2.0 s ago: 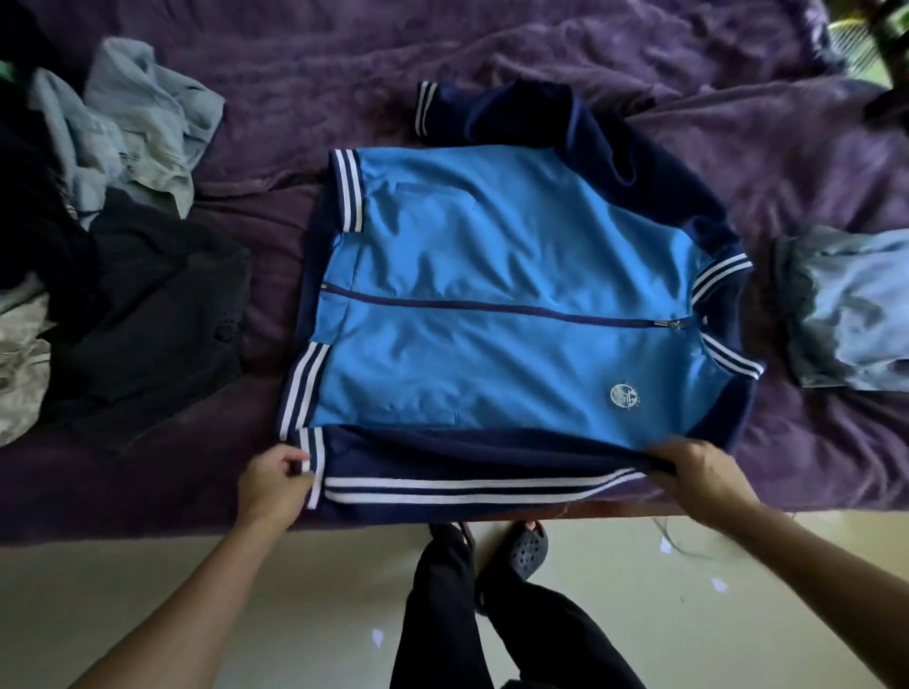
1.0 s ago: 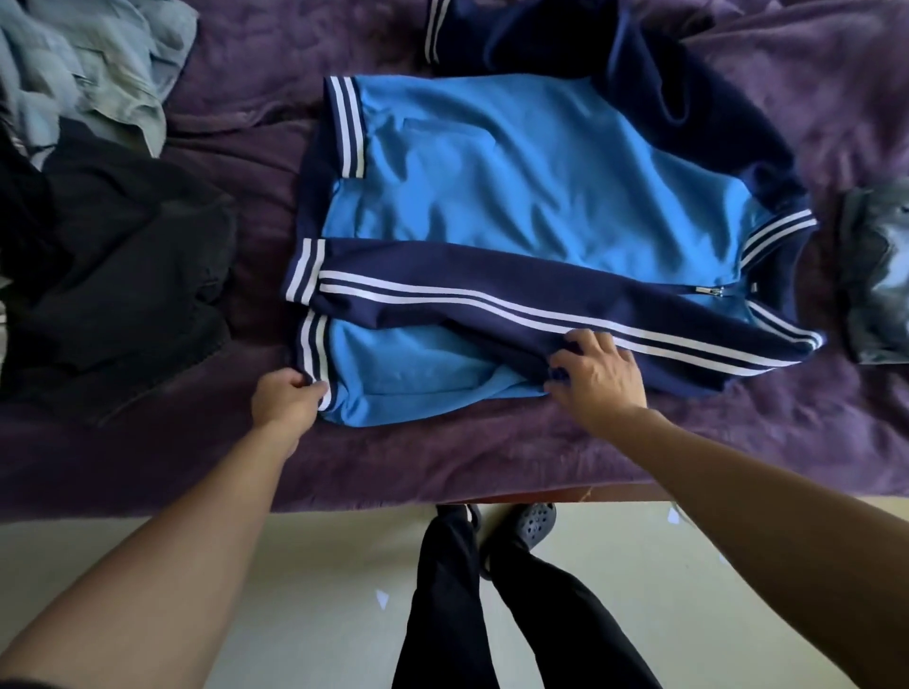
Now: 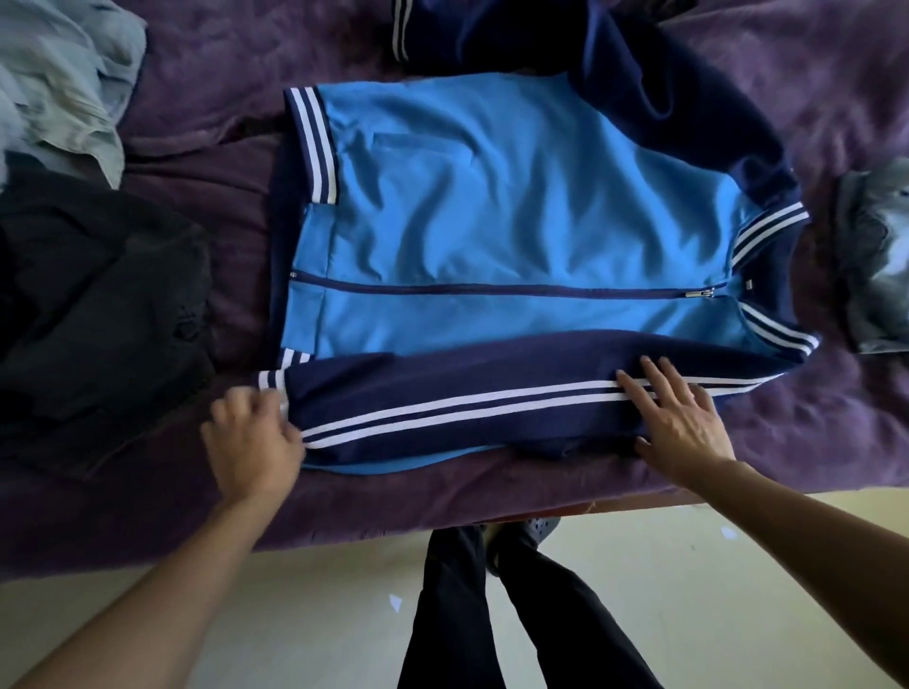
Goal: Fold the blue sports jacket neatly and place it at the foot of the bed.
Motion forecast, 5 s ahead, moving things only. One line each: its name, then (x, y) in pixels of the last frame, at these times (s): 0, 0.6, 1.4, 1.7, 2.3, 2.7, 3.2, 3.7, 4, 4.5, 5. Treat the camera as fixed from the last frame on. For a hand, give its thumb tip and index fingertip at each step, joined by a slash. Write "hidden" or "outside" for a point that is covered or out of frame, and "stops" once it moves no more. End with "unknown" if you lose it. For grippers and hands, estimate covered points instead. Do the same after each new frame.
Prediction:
blue sports jacket with navy striped sleeves: (523, 277) (514, 268) (540, 163) (545, 173) (548, 130) (554, 177) (546, 157) (537, 170) (541, 159) (528, 182) (467, 151)
left hand: (282, 431)/(280, 410) (329, 412)/(359, 402) (388, 127)/(378, 86) (401, 97)/(388, 82) outside (312, 105)/(327, 145) (329, 121)/(330, 81) (354, 172)/(351, 155) (395, 149)/(403, 102) (557, 229)/(583, 204) (392, 131)/(389, 121)
right hand: (635, 449)/(627, 372) (685, 428)/(680, 383) (669, 68)/(684, 47) outside/(599, 28) (635, 68)/(647, 51) (606, 218)/(604, 201) (621, 206)/(614, 185) (575, 188)/(574, 150) (624, 155)/(637, 126) (744, 145)/(730, 154) (513, 121)/(525, 109)

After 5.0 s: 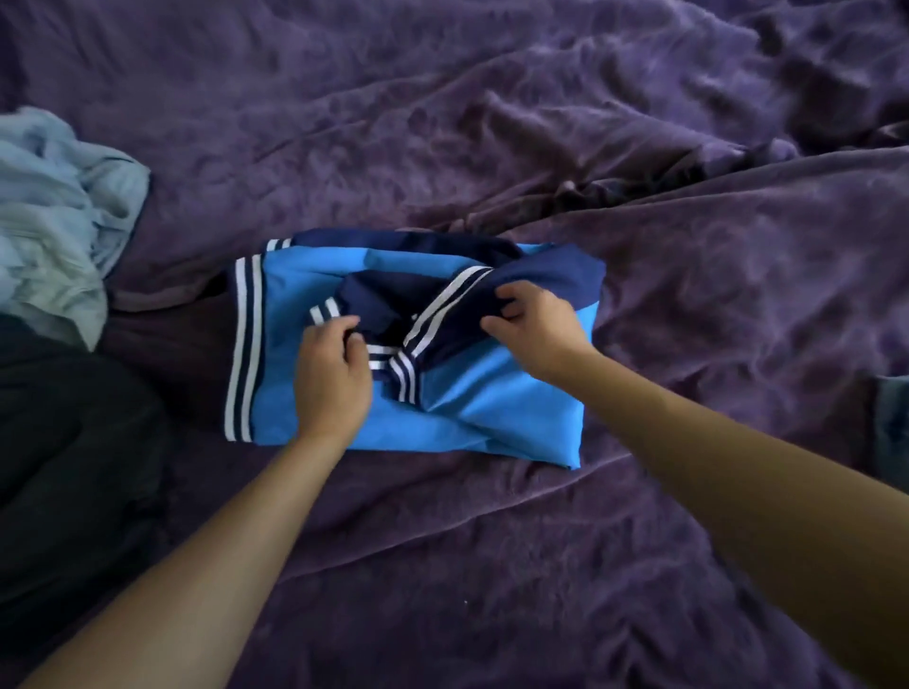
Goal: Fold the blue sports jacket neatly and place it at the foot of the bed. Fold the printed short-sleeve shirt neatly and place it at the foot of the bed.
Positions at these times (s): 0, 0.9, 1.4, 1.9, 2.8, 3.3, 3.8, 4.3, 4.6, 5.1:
blue sports jacket with navy striped sleeves: (433, 348) (384, 365) (160, 375) (177, 370) (205, 350) (284, 425) outside outside outside outside
left hand: (350, 334)/(352, 315) (419, 373)/(434, 345) (159, 397)/(176, 376) (280, 393)/(270, 361) (261, 326)/(229, 296) (308, 360)/(285, 319) (769, 407)/(730, 354) outside outside outside
right hand: (484, 321)/(502, 296) (540, 328)/(580, 322) (256, 336)/(275, 304) (347, 274)/(368, 227) (357, 314)/(397, 276) (422, 376)/(477, 331) outside outside outside outside

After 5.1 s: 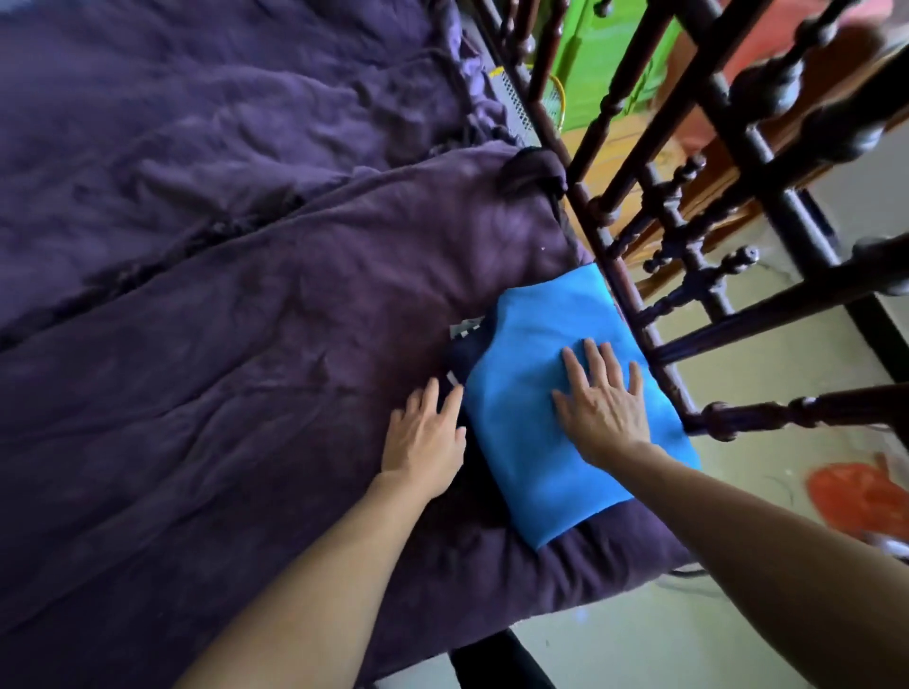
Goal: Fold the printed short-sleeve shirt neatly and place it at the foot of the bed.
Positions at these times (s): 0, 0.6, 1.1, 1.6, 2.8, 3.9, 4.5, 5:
blue sports jacket with navy striped sleeves: (561, 405) (475, 418) stops
left hand: (463, 425)/(457, 382) outside outside outside outside outside outside unknown
right hand: (555, 392)/(568, 351) outside/(86, 686) outside outside outside outside outside unknown

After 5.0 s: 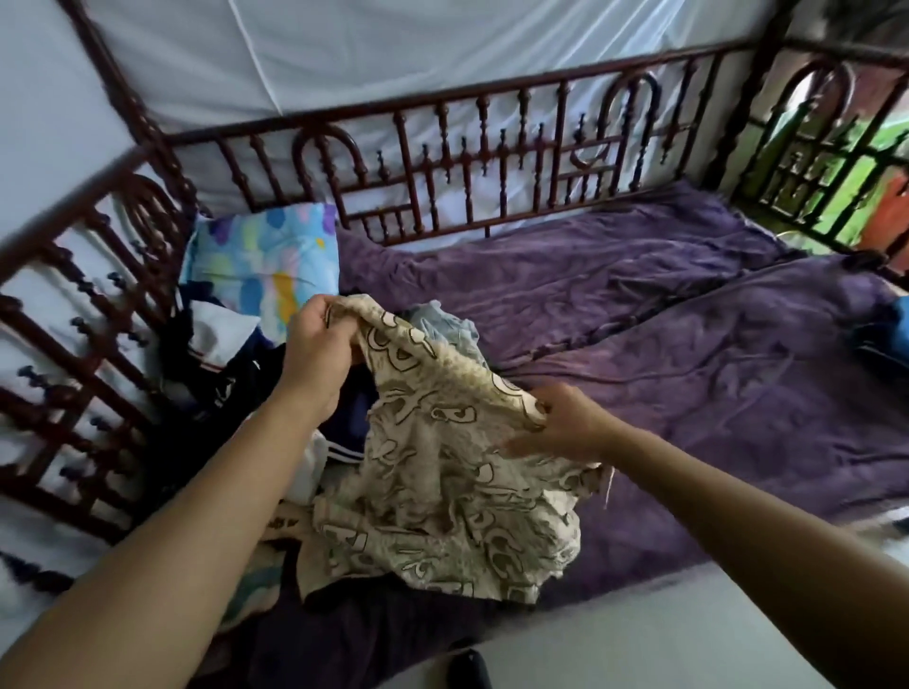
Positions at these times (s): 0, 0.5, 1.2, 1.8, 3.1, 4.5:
beige letter-print short-sleeve shirt: (447, 476) (541, 535) (395, 375) (405, 382) outside (810, 282)
left hand: (358, 318)/(364, 306) (469, 403)/(456, 322) (337, 150)/(342, 160) (426, 288)/(408, 316) (857, 380)/(874, 354) (690, 217)/(694, 219)
right hand: (496, 444)/(525, 429) (545, 372)/(559, 368) (487, 382)/(487, 390) (484, 221)/(491, 241) outside (892, 352)/(894, 364)

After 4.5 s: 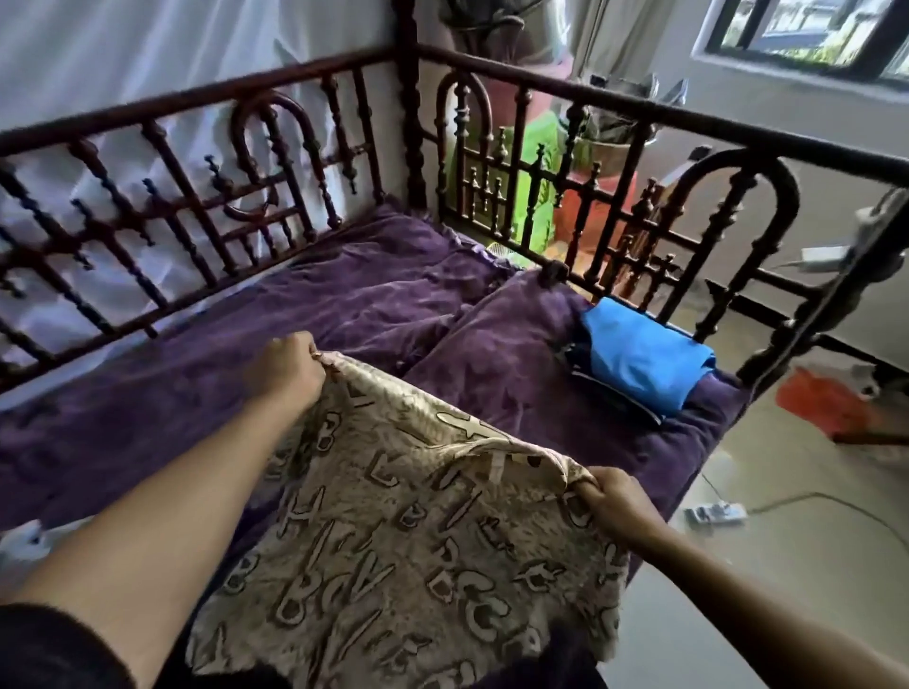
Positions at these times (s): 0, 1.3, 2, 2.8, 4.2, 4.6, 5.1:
beige letter-print short-sleeve shirt: (419, 547) (491, 470) (474, 463) (494, 465) (507, 473) (490, 455) (466, 413)
left hand: (306, 358)/(316, 356) (346, 477)/(337, 500) (362, 529)/(351, 539) (444, 624)/(453, 628) (549, 606)/(528, 604) (498, 569)/(498, 570) (376, 447)/(369, 452)
right hand: (577, 483)/(581, 505) (441, 396)/(431, 387) (465, 422)/(455, 410) (601, 484)/(592, 470) (671, 455)/(653, 455) (569, 379)/(575, 388) (448, 304)/(449, 306)

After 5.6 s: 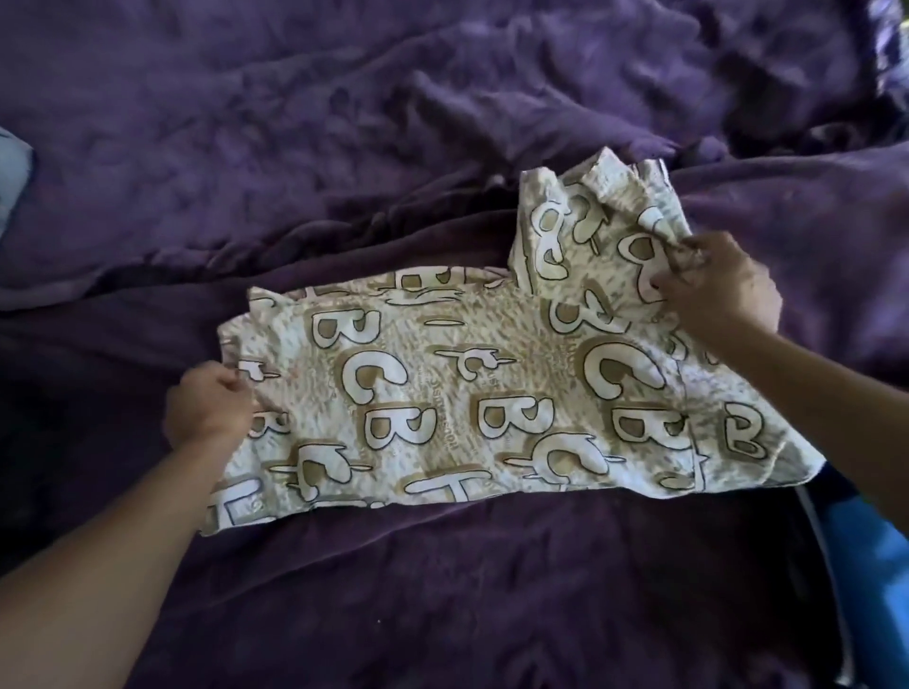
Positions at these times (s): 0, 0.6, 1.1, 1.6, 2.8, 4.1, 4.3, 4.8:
beige letter-print short-sleeve shirt: (504, 384) (497, 378) (493, 403) (478, 406) (291, 413) (417, 425) (597, 358) outside
left hand: (244, 383)/(239, 380) (467, 367)/(466, 326) (563, 386)/(589, 366) (460, 415)/(470, 384) (285, 450)/(300, 456) (360, 435)/(339, 379) (537, 376)/(512, 314) outside
right hand: (654, 274)/(686, 244) (647, 229)/(678, 120) (742, 356)/(771, 339) (667, 373)/(687, 346) (312, 387)/(330, 373) (472, 424)/(485, 361) (664, 365)/(694, 290) outside

